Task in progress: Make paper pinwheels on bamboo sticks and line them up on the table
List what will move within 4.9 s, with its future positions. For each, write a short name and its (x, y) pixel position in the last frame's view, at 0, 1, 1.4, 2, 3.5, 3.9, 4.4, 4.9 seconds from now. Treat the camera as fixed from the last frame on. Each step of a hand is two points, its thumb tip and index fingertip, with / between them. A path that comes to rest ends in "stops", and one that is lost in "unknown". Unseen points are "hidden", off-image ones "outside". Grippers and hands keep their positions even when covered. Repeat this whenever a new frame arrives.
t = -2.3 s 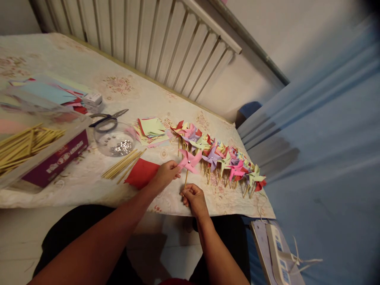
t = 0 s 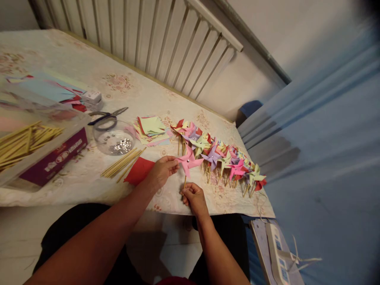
light pink paper pinwheel on a bamboo stick: (188, 162) (188, 162) (187, 162) (186, 162) (186, 161) (188, 161) (190, 159) (197, 165)
left hand: (180, 162)/(176, 160) (182, 168)/(178, 171) (180, 162)/(176, 164) (190, 174)/(185, 176) (187, 176)/(184, 178) (188, 182)/(184, 181) (181, 181)/(181, 181) (179, 181)/(179, 180)
right hand: (183, 189)/(183, 189) (182, 190)/(183, 189) (182, 190)/(183, 189) (182, 189)/(182, 189) (182, 189)/(182, 188) (184, 187)/(183, 188) (185, 188)/(186, 188) (194, 195)/(195, 193)

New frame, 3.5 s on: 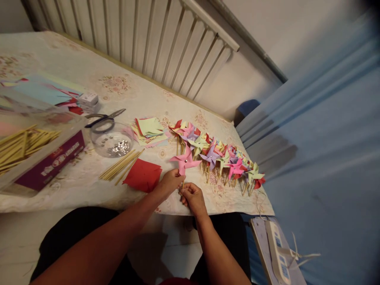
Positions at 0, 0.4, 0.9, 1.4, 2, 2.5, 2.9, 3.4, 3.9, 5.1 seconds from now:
light pink paper pinwheel on a bamboo stick: (185, 162) (187, 161) (189, 160) (196, 166) (219, 170) (214, 171) (212, 171) (212, 171) (214, 170) (217, 170)
left hand: (186, 177)/(183, 179) (187, 183)/(183, 182) (180, 182)/(181, 182) stops
right hand: (181, 190)/(181, 189) (183, 187)/(183, 188) (185, 188)/(185, 188) (194, 196)/(194, 194) (220, 193)/(220, 193) (217, 194)/(216, 194) stops

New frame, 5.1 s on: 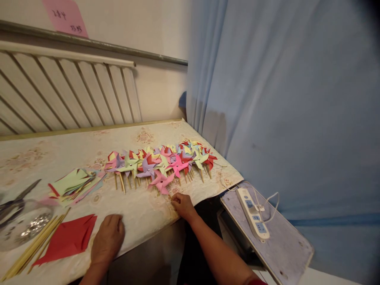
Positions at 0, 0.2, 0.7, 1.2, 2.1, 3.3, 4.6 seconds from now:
light pink paper pinwheel on a bamboo stick: (162, 181) (163, 182) (163, 182) (164, 181) (150, 190) (122, 175) (121, 170)
left hand: (120, 220)/(123, 218) (120, 220)/(122, 218) (120, 221)/(123, 219) (120, 221)/(123, 219) (119, 224)/(123, 224) stops
right hand: (173, 203)/(171, 203) (174, 202)/(171, 204) (175, 202)/(173, 203) (177, 201)/(174, 203) (165, 209)/(163, 211) (131, 199)/(128, 200) (130, 193)/(128, 195)

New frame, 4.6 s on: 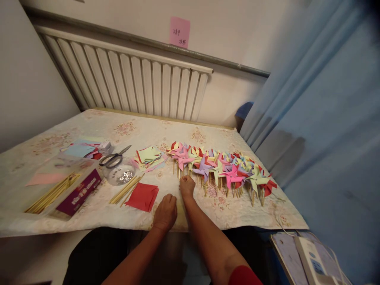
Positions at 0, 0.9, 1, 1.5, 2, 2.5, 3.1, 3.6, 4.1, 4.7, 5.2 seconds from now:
left hand: (173, 203)/(175, 204) (173, 203)/(176, 204) (173, 203)/(175, 204) (173, 204)/(175, 205) (173, 204)/(176, 204) (173, 204)/(176, 204) (173, 204)/(175, 205) (173, 204)/(176, 205) (173, 204)/(176, 205) (174, 204)/(176, 204) (177, 177)/(178, 179)
right hand: (183, 179)/(180, 180) (184, 180)/(180, 180) (184, 180)/(180, 180) (183, 179)/(180, 179) (183, 179)/(180, 180) (184, 179)/(180, 179) (185, 179)/(181, 179) (184, 179)/(181, 179) (185, 179)/(181, 179) (198, 202)/(194, 203) (199, 204)/(197, 205)

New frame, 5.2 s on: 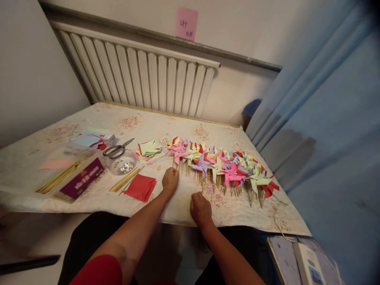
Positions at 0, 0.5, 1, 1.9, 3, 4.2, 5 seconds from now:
left hand: (176, 172)/(176, 173) (178, 169)/(177, 170) (178, 169)/(179, 172) (179, 170)/(180, 172) (179, 171)/(180, 173) (181, 169)/(182, 171) (183, 169)/(182, 171)

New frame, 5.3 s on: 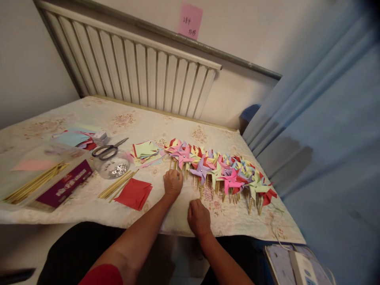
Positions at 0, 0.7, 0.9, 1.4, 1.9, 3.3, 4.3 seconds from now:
left hand: (179, 174)/(179, 176) (168, 202)/(172, 196) (154, 199)/(155, 187) (150, 201)/(144, 187) (152, 202)/(147, 187) (147, 204)/(146, 193) (134, 208)/(148, 194)

